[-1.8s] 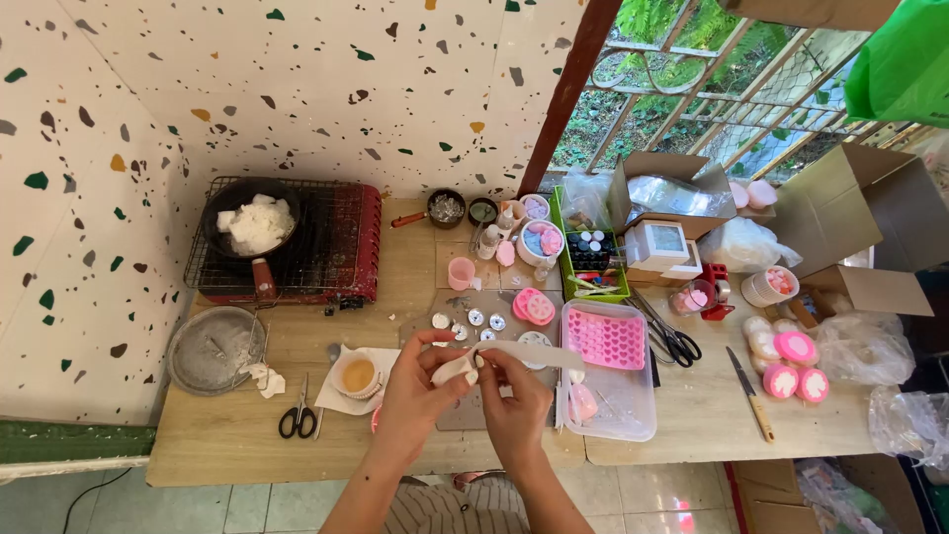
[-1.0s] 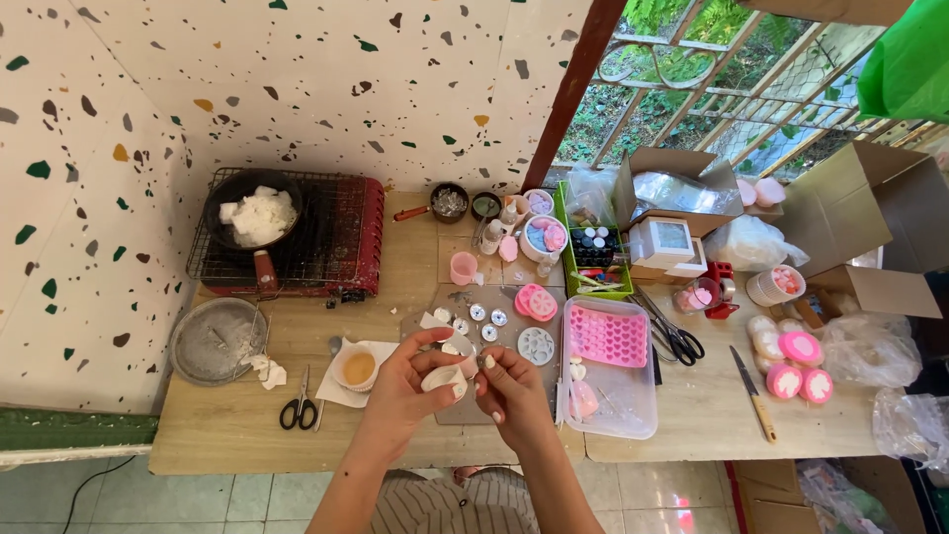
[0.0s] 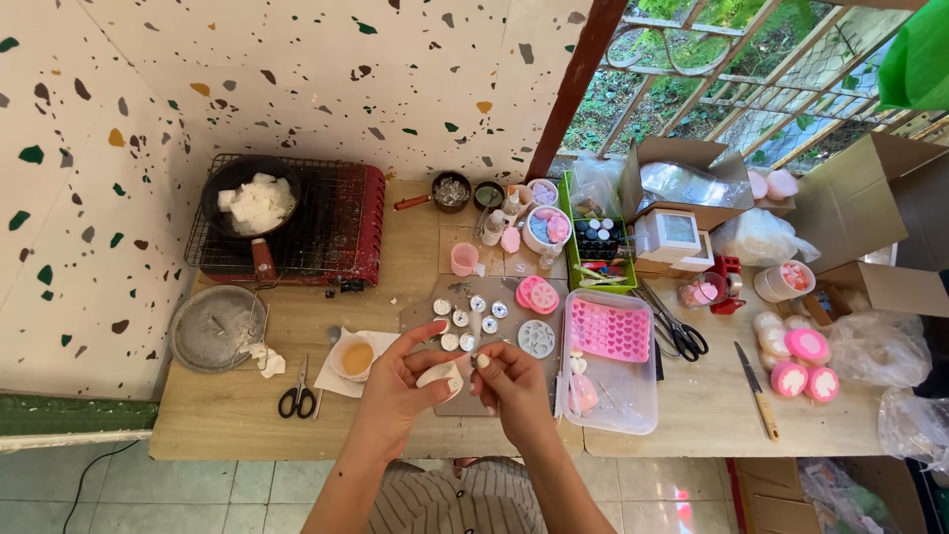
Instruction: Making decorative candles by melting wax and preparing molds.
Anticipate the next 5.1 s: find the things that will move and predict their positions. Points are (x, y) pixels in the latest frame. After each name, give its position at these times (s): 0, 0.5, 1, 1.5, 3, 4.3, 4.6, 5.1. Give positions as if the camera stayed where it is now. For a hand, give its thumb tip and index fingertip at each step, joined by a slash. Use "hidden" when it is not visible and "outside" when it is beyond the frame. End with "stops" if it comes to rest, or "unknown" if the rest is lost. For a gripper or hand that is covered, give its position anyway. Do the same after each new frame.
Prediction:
white roll of adhesive dots: (440, 380) (436, 379) (435, 368) (369, 350) (315, 386) (291, 398) (293, 394) (289, 401)
short wick with metal tab: (476, 360) (469, 359) (471, 360) (505, 328) (466, 343) hidden hidden hidden
left hand: (454, 388)/(443, 326) (448, 382)/(437, 327) (449, 371)/(436, 322) (392, 349)/(386, 339) (320, 363)/(324, 359) (295, 400)/(292, 381) stops
right hand: (482, 359)/(477, 362) (478, 357)/(471, 362) (480, 358)/(475, 358) (514, 332)/(508, 326) (469, 345)/(469, 345) (409, 393)/(404, 391) (403, 394)/(406, 388) (397, 397)/(401, 394)

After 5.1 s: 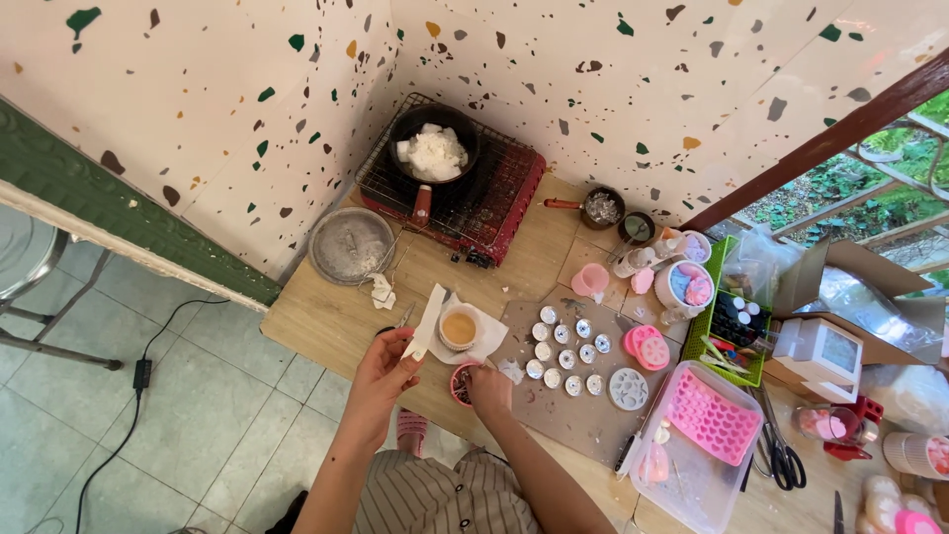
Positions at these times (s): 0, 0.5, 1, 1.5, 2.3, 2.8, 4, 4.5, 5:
white roll of adhesive dots: (414, 349) (438, 337) (545, 352) (601, 394) (594, 406) (591, 407) (546, 383) (431, 358) (387, 379)
short wick with metal tab: hidden (477, 384) (514, 430) (619, 415) (636, 414) (627, 408) (589, 387) (592, 366) (550, 319)
left hand: (418, 353)/(415, 334) (432, 334)/(434, 316) (533, 346)/(546, 317) (619, 411)/(627, 351) (618, 442)/(618, 350) (612, 441)/(613, 358) (567, 407)/(570, 329) (431, 316)/(448, 332) (385, 339)/(402, 352)
right hand: (468, 378)/(472, 377) (480, 393)/(475, 394) (522, 434)/(524, 427) (620, 424)/(624, 420) (638, 426)/(642, 417) (629, 416)/(637, 412) (595, 391)/(590, 383) (594, 368)/(595, 362) (550, 323)/(549, 318)

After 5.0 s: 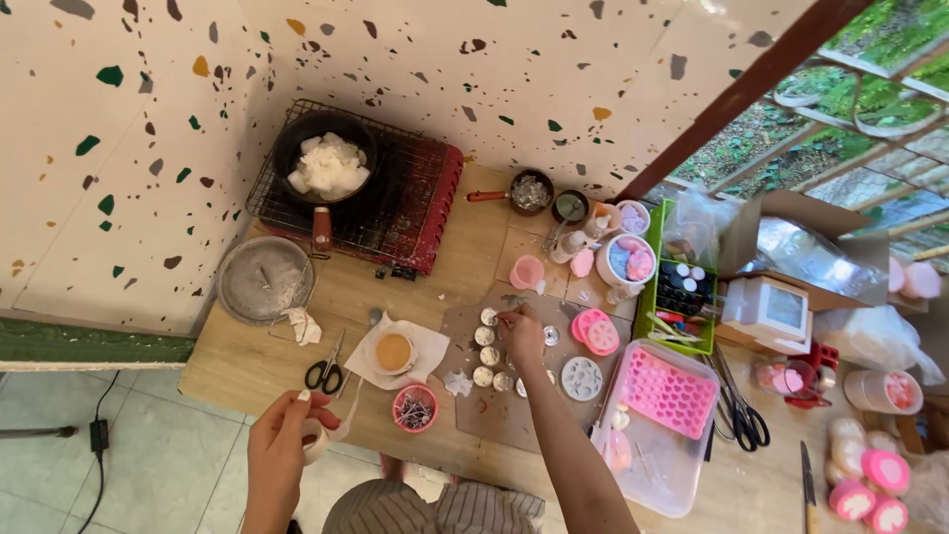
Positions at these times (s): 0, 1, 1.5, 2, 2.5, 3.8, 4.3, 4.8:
white roll of adhesive dots: (311, 439) (308, 414) (299, 396) (341, 383) (290, 405) (333, 392) (310, 410) (311, 399)
metal spoon: (371, 326) (371, 326) (371, 326) (371, 326) (371, 326) hidden (383, 343) (379, 183)
left hand: (301, 397)/(325, 403) (294, 411)/(304, 377) (271, 376)/(297, 364) (317, 361)/(336, 353) (268, 381)/(276, 372) (350, 372)/(354, 381) (331, 386)/(335, 393) (354, 387)/(347, 379)
right hand: (501, 320)/(499, 315) (498, 321)/(500, 315) (536, 435)/(537, 428) (597, 457)/(582, 460) (601, 458)/(579, 466) (358, 401)/(357, 376) (355, 359)/(352, 347) (351, 184)/(352, 173)

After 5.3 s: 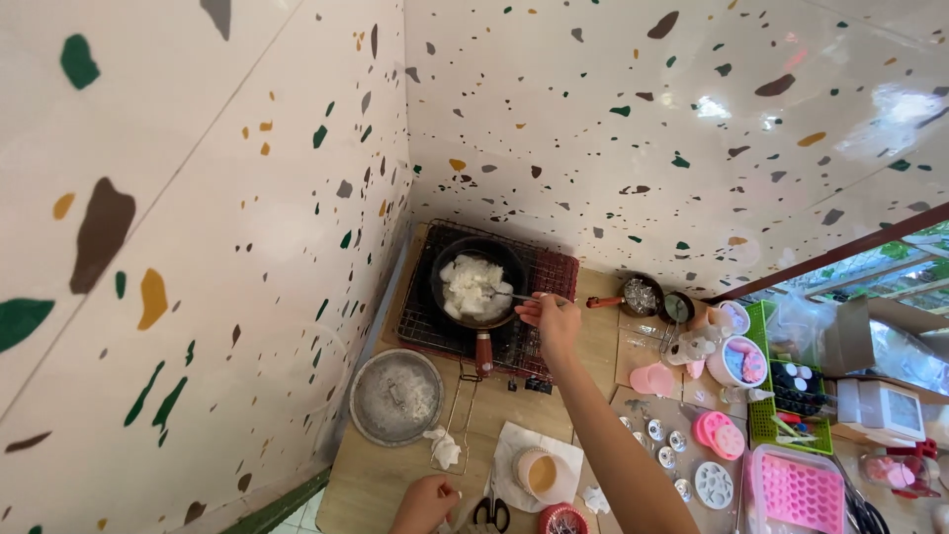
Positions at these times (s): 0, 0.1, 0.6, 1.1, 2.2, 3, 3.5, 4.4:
metal spoon: (504, 294) (510, 287) (499, 303) (515, 280) (498, 291) (492, 285) (474, 281) (506, 301)
left hand: (458, 496)/(450, 500) (453, 493)/(447, 499) (451, 488)/(446, 495) (439, 491)/(434, 497) (437, 498)/(433, 504) stops
right hand: (546, 294)/(534, 294) (549, 292)/(538, 292) (515, 322)/(509, 309) (534, 287)/(526, 283) (510, 302)/(504, 294) (504, 299)/(500, 290) (486, 299)/(480, 287) (519, 308)/(519, 302)

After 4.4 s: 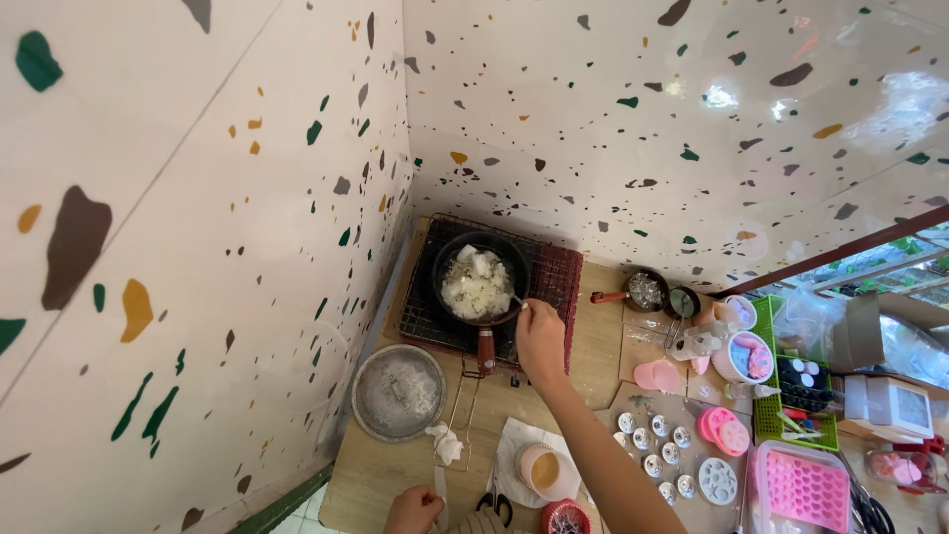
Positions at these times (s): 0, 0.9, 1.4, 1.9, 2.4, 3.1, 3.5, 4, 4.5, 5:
white roll of adhesive dots: (440, 507) (440, 502) (445, 501) (446, 504) (409, 505) (400, 514) outside outside (480, 516) (674, 436)
metal spoon: (513, 297) (504, 290) (493, 308) (523, 290) (530, 311) (596, 475) (591, 486) stops
left hand: (442, 497)/(437, 503) (441, 496)/(434, 502) (440, 493)/(434, 498) (442, 512)/(437, 503) (413, 525)/(419, 491) (411, 514)/(404, 500) (414, 531)/(408, 514) outside/(434, 529) (480, 501)/(482, 494) (681, 444)/(673, 416)
right hand: (526, 303)/(526, 297) (510, 303)/(507, 292) (505, 322)/(501, 313) (532, 308)/(528, 295) (544, 322)/(539, 308) (632, 449)/(616, 451) (579, 511)/(575, 516) (493, 523)/(509, 520) outside (580, 530)/(578, 521)

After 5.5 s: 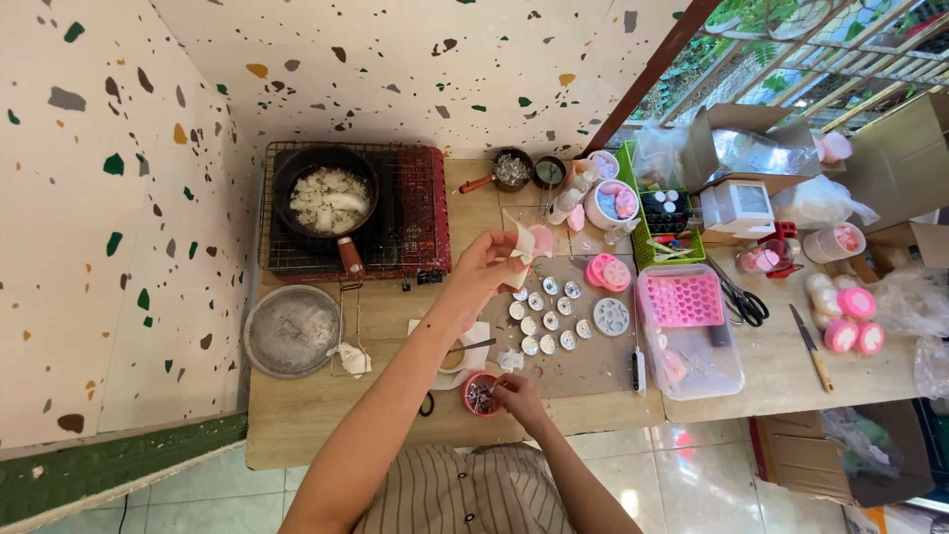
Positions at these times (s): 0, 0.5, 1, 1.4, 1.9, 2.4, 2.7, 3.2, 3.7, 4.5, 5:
white roll of adhesive dots: (517, 266) (526, 262) (619, 273) (671, 284) (676, 289) (673, 293) (675, 298) (667, 303) (649, 316) (627, 314) (642, 314)
short wick with metal tab: (491, 390) (499, 389) (648, 312) (686, 280) (701, 275) (695, 279) (702, 278) (693, 288) (672, 295) (659, 294) (679, 309)
left hand: (524, 259)/(521, 244) (531, 254)/(529, 241) (627, 288)/(626, 257) (696, 302)/(679, 237) (709, 303)/(683, 236) (706, 307)/(679, 243) (700, 312)/(674, 251) (694, 317)/(665, 257) (690, 334)/(670, 262) (662, 330)/(631, 264) (658, 328)/(627, 274)
right hand: (496, 389)/(493, 390) (506, 385)/(500, 387) (647, 321)/(650, 313) (697, 288)/(694, 278) (708, 282)/(705, 274) (704, 287)/(704, 276) (708, 288)/(714, 277) (697, 296)/(709, 286) (679, 300)/(675, 299) (669, 301)/(659, 297) (683, 311)/(691, 307)

